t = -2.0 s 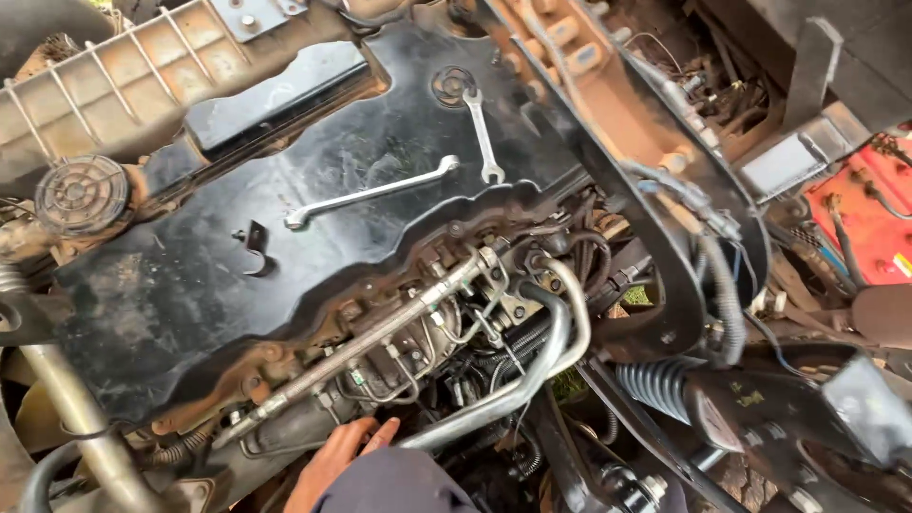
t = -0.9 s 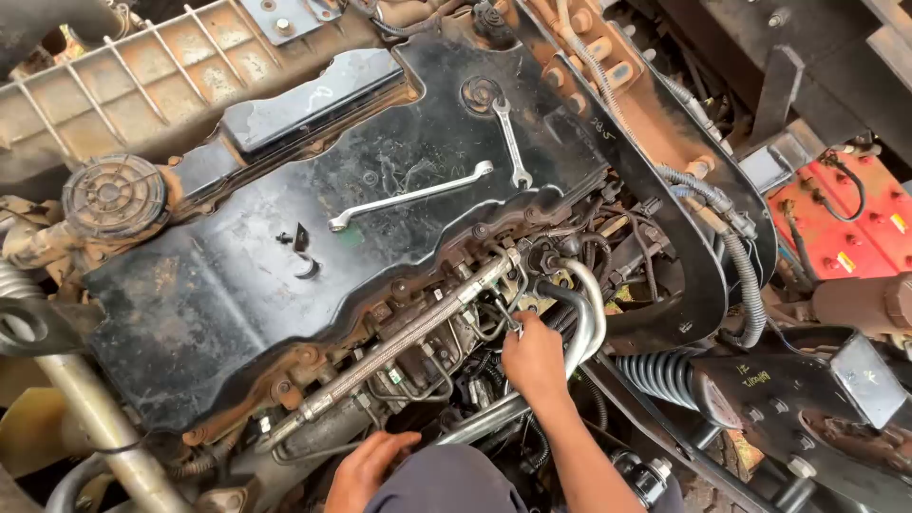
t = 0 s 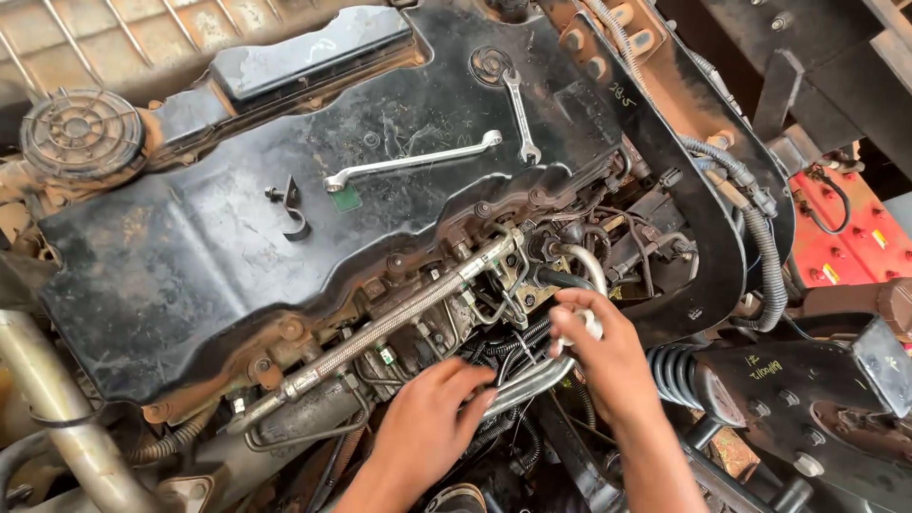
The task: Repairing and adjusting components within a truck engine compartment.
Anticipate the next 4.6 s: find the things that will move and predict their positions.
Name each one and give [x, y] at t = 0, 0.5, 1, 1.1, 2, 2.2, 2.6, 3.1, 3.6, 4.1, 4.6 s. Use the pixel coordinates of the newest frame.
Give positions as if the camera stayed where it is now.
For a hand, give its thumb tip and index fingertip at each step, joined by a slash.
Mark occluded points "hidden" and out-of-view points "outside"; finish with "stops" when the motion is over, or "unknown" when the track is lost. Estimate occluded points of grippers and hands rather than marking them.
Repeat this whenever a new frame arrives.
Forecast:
white thread seal tape roll: [581, 326] [575, 324] [591, 343] [591, 340] [549, 316] [535, 314] [531, 303] [526, 296] [518, 297] [520, 297] [516, 304]
left hand: [490, 396]/[486, 381] [531, 354]/[502, 315] [531, 354]/[518, 325] [533, 351]/[520, 327] [537, 350]/[514, 321] [524, 344]/[509, 318] [515, 330]/[515, 317] [510, 322]/[518, 323] [520, 353]/[503, 319] [509, 313]/[511, 314] [504, 315]/[510, 313]
right hand: [551, 311]/[557, 305] [574, 319]/[566, 304] [614, 331]/[601, 314] [605, 330]/[595, 314] [549, 320]/[551, 306] [532, 325]/[536, 310] [530, 319]/[525, 285] [529, 300]/[515, 270] [523, 307]/[506, 275] [523, 308]/[508, 274] [515, 322]/[512, 276]

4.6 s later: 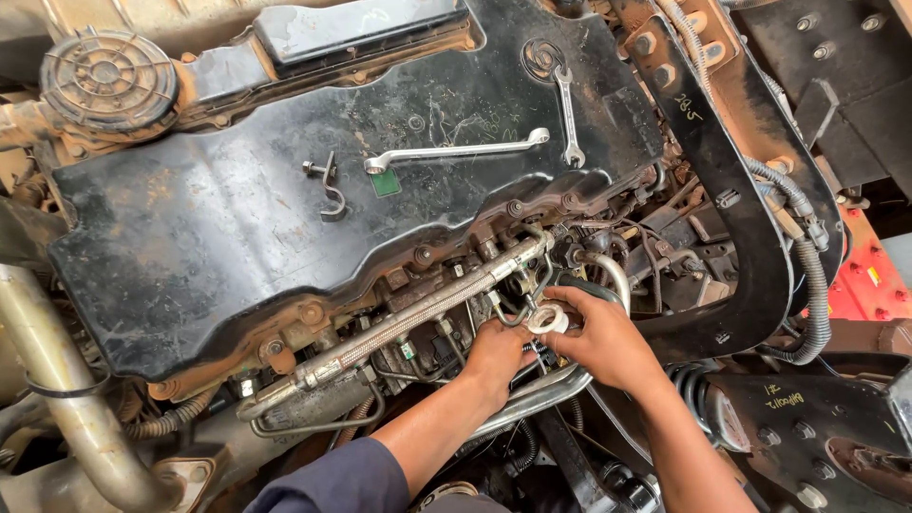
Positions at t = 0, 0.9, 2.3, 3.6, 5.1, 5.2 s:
white thread seal tape roll: [547, 319] [547, 311] [530, 343] [539, 326] [533, 348] [532, 347]
left hand: [526, 327]/[531, 326] [530, 336]/[531, 326] [535, 323]/[535, 332] [528, 331]/[527, 321] [541, 361]/[551, 346] [539, 363]/[552, 350]
right hand: [546, 338]/[546, 290] [545, 329]/[541, 298] [545, 323]/[541, 299] [540, 330]/[538, 312] [541, 356]/[537, 331] [529, 359]/[533, 336]

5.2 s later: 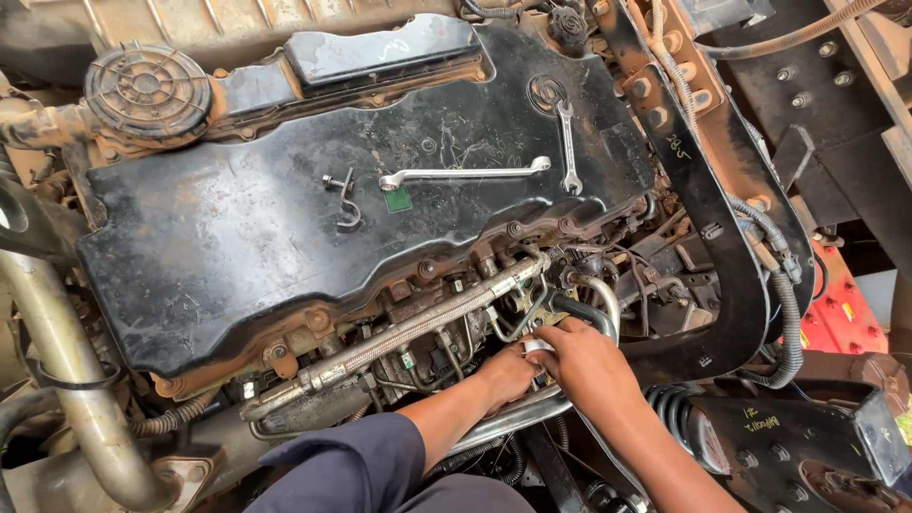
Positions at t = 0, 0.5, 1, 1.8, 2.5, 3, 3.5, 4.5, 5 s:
white thread seal tape roll: [537, 346] [527, 354] [531, 344] [542, 330] [551, 319] [568, 326] [582, 335] [547, 322] [548, 322]
left hand: [540, 365]/[552, 353] [542, 362]/[551, 350] [541, 360]/[544, 340] [540, 360]/[542, 346] [547, 351]/[549, 331] [545, 349]/[557, 341] [546, 343]/[556, 337] [547, 342]/[557, 345] [544, 342]/[558, 344]
right hand: [535, 357]/[538, 336] [526, 362]/[520, 338] [518, 353]/[537, 332] [534, 340]/[552, 317] [547, 310]/[550, 311] [577, 314]/[572, 320] [563, 340]/[568, 341] [545, 335]/[535, 327] [545, 322]/[540, 321]

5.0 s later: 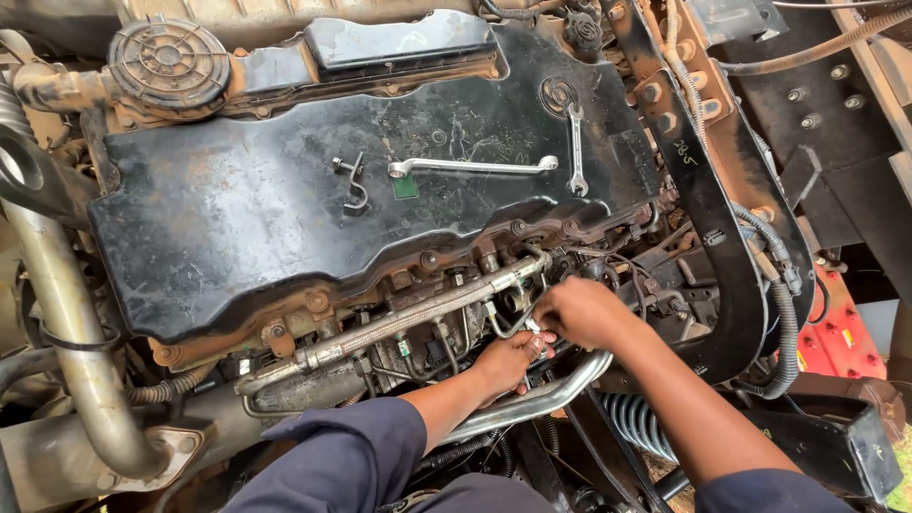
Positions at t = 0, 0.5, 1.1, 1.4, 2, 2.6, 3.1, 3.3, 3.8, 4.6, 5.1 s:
white thread seal tape roll: [546, 319] [539, 318] [530, 317] [545, 303] [575, 328] [541, 312] [542, 301] [547, 302] [548, 300] [544, 306] hidden
right hand: [543, 319]/[538, 318] [578, 336]/[569, 328] [535, 323]/[525, 317] [541, 310]/[537, 302] [568, 334]/[559, 317] [553, 324]/[534, 310] [530, 310]/[532, 301] [543, 314]/[549, 307] [541, 308]/[542, 300] [538, 313]/[538, 304] [559, 316]/[567, 307]

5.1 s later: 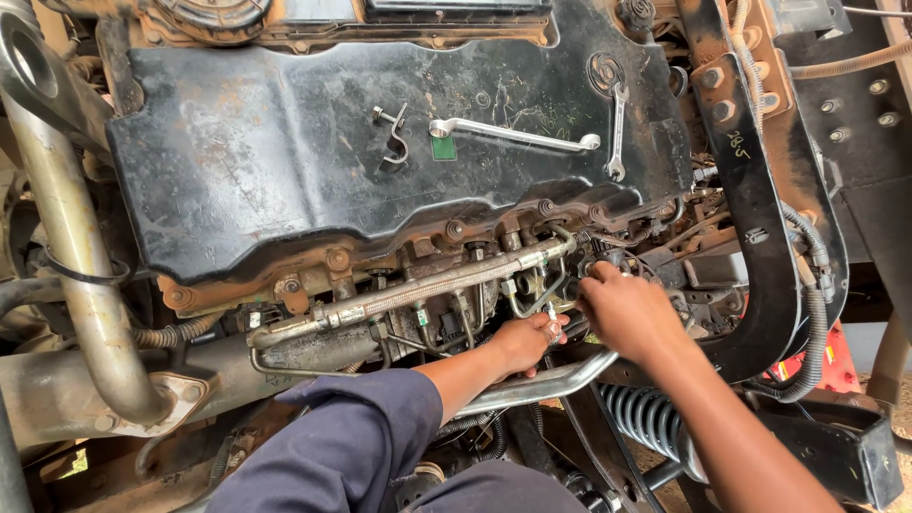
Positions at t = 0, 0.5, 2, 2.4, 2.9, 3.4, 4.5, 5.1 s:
white thread seal tape roll: hidden hidden [586, 307] [581, 303] [573, 298] [566, 293] hidden [566, 296]
right hand: [583, 307]/[591, 298] [561, 325]/[554, 309] [572, 313]/[580, 313] [569, 312]/[549, 297] [565, 316]/[546, 302] [561, 300]/[548, 289] [566, 327]/[558, 308] [553, 300]/[555, 291]

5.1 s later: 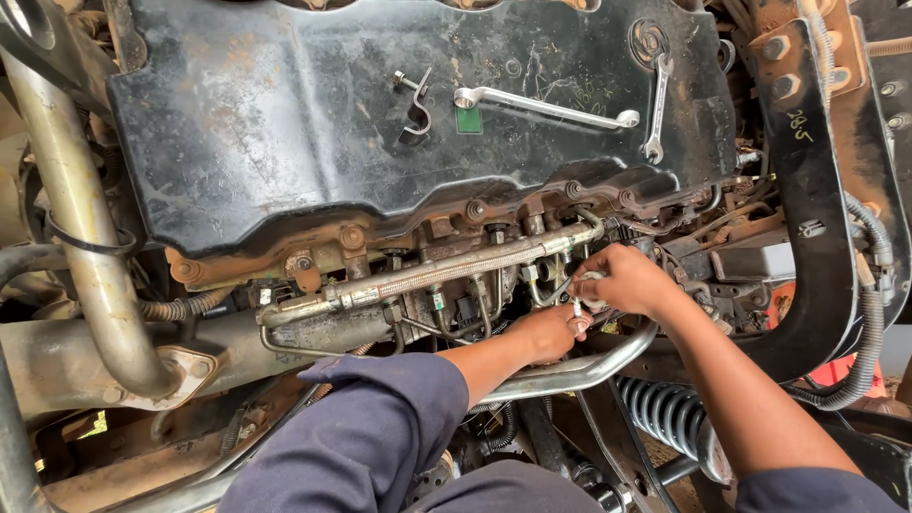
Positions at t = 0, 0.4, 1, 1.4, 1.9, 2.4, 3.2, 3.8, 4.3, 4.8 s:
white thread seal tape roll: [590, 286] [594, 291] [594, 289] [593, 287] [593, 285] [583, 293] [596, 298] [601, 307] [600, 321] [589, 323]
left hand: [585, 322]/[583, 326] [584, 321]/[587, 324] [568, 328]/[580, 308] [588, 319]/[583, 327] [590, 318]/[590, 322] [589, 324]/[583, 321] [591, 326]/[583, 332] [591, 323]/[581, 335] [580, 322]/[583, 322] [569, 338]/[573, 308]
right hand: [576, 290]/[578, 281] [584, 296]/[590, 291] [576, 311]/[585, 309] [604, 312]/[583, 295] [593, 291]/[576, 281] [594, 308]/[574, 291] [571, 294]/[586, 283] [599, 304]/[598, 298] [593, 314]/[594, 307] [589, 309]/[590, 302]

